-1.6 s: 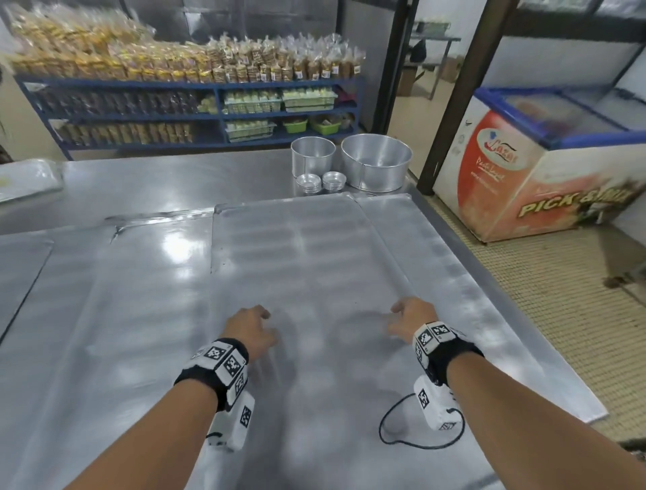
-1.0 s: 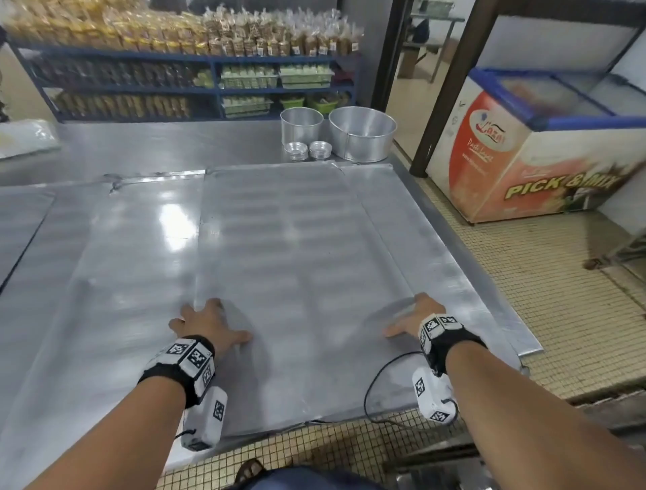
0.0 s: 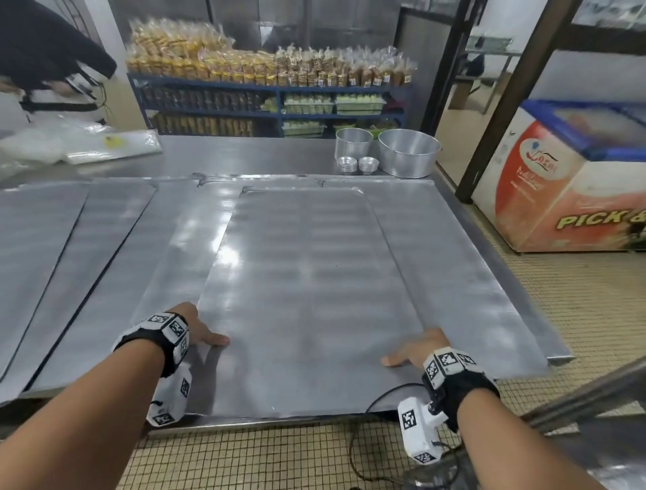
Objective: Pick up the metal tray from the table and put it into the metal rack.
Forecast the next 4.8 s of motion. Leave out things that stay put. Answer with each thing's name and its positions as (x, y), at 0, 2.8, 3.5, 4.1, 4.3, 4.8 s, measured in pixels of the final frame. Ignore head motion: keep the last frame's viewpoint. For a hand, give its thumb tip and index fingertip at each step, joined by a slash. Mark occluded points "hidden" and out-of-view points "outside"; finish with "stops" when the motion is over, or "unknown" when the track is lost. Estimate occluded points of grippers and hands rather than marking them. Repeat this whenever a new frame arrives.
large flat metal tray: (308, 281) (189, 276) (223, 339) outside outside outside
left hand: (231, 338)/(190, 325) (89, 307)/(80, 310) (118, 331)/(123, 319) (62, 459)/(70, 444) (26, 482)/(47, 454) outside/(28, 458)
right hand: (375, 361)/(422, 345) (269, 349)/(296, 349) outside outside outside outside

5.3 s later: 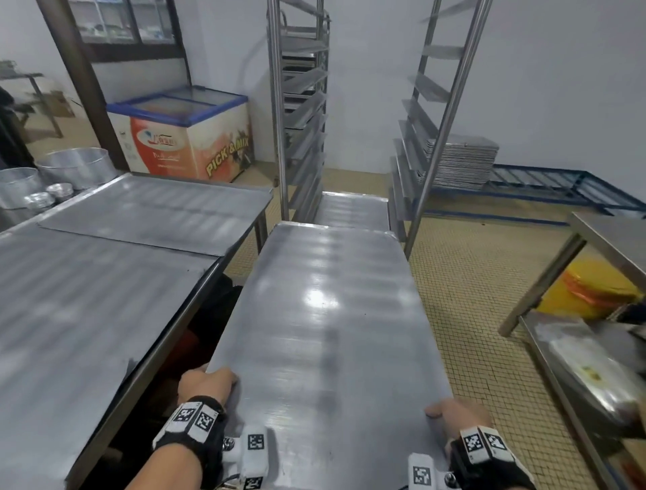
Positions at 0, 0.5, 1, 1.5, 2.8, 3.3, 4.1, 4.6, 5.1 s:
large flat metal tray: (333, 333) (351, 283) (348, 243) (346, 219) (353, 198) (351, 194) (355, 187) (355, 181) (344, 181)
left hand: (234, 377)/(229, 374) (274, 318)/(269, 314) (285, 284)/(282, 282) (290, 265)/(286, 265) (308, 233)/(297, 236) (317, 264)/(319, 242) (317, 244)/(323, 227) (321, 238)/(322, 226) (256, 226)/(254, 228)
right hand: (431, 417)/(436, 419) (425, 348)/(430, 348) (405, 302)/(410, 302) (393, 270)/(403, 271) (389, 240)/(400, 243) (379, 265)/(385, 245) (388, 247)/(384, 228) (382, 242)/(384, 225) (307, 228)/(311, 230)

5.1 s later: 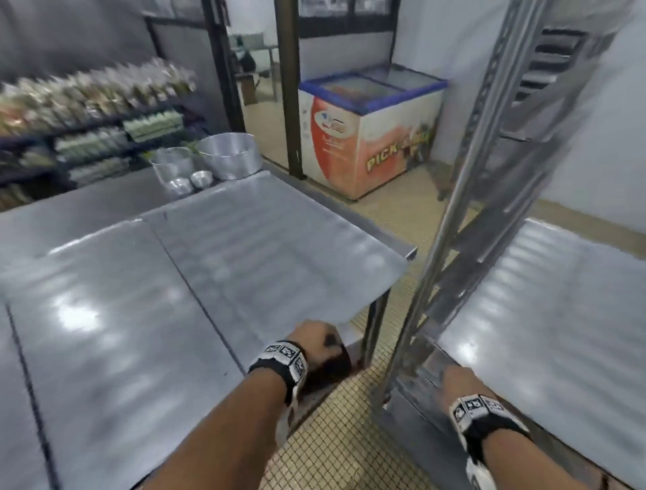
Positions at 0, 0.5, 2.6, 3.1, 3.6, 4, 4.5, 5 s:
left hand: (340, 349)/(338, 343) (53, 426)/(48, 412) unknown
right hand: (432, 383)/(439, 382) (204, 371)/(218, 357) unknown

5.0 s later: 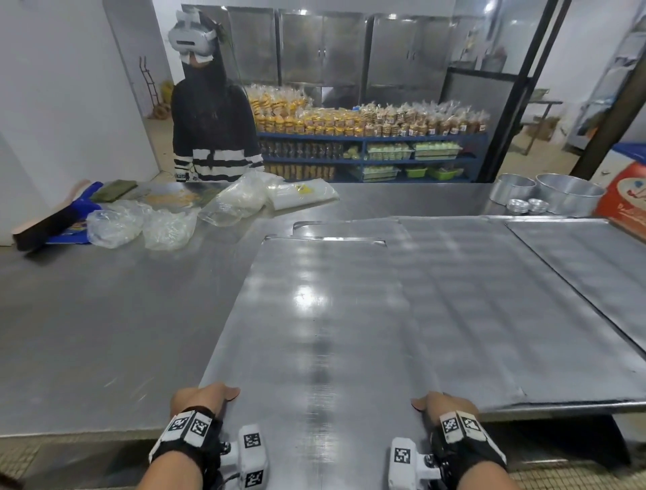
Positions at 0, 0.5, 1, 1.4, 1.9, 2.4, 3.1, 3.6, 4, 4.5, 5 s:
large flat metal tray: (321, 343) (420, 413) outside outside outside outside outside outside outside outside outside
left hand: (242, 395)/(226, 401) (304, 407)/(283, 411) (445, 421)/(420, 404) (561, 483)/(521, 461) outside outside outside outside outside outside outside
right hand: (420, 399)/(427, 401) outside outside outside unknown

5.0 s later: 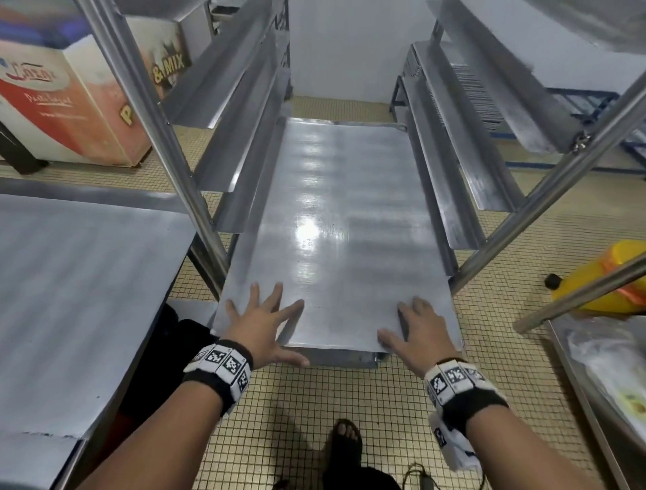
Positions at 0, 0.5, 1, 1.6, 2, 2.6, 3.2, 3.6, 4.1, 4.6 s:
large flat metal tray: (343, 222) (347, 205) (350, 169) (350, 165) (341, 188) hidden hidden hidden hidden hidden
large flat metal tray: (66, 303) (66, 303) (66, 303) (66, 303) (66, 303) (66, 303) (66, 303) (22, 297) (29, 298) outside
left hand: (308, 363)/(301, 297) (301, 332)/(302, 292) (307, 279)/(307, 245) (288, 275)/(300, 240) (186, 323)/(199, 305) outside outside outside outside outside
right hand: (378, 329)/(397, 307) (391, 353)/(392, 304) (383, 285)/(387, 249) (382, 275)/(388, 237) (319, 288)/(333, 279) outside outside (91, 277)/(97, 250) (88, 247)/(140, 219) (88, 265)/(126, 249)

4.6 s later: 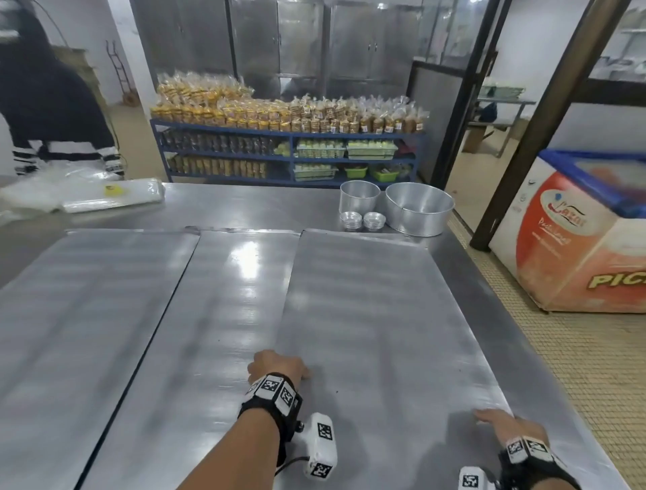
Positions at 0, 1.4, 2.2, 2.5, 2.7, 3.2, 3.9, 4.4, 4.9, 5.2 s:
large flat metal tray: (378, 349) (174, 364) (168, 346) (168, 346) (169, 341) (166, 341) (162, 356) (200, 359) (280, 431) outside
left hand: (313, 373)/(285, 368) outside outside outside outside outside outside outside outside outside
right hand: (464, 415)/(497, 434) (197, 388)/(231, 377) (73, 406)/(115, 414) (63, 402)/(109, 413) (77, 390)/(130, 398) (65, 378)/(121, 400) (59, 433)/(118, 426) outside outside unknown

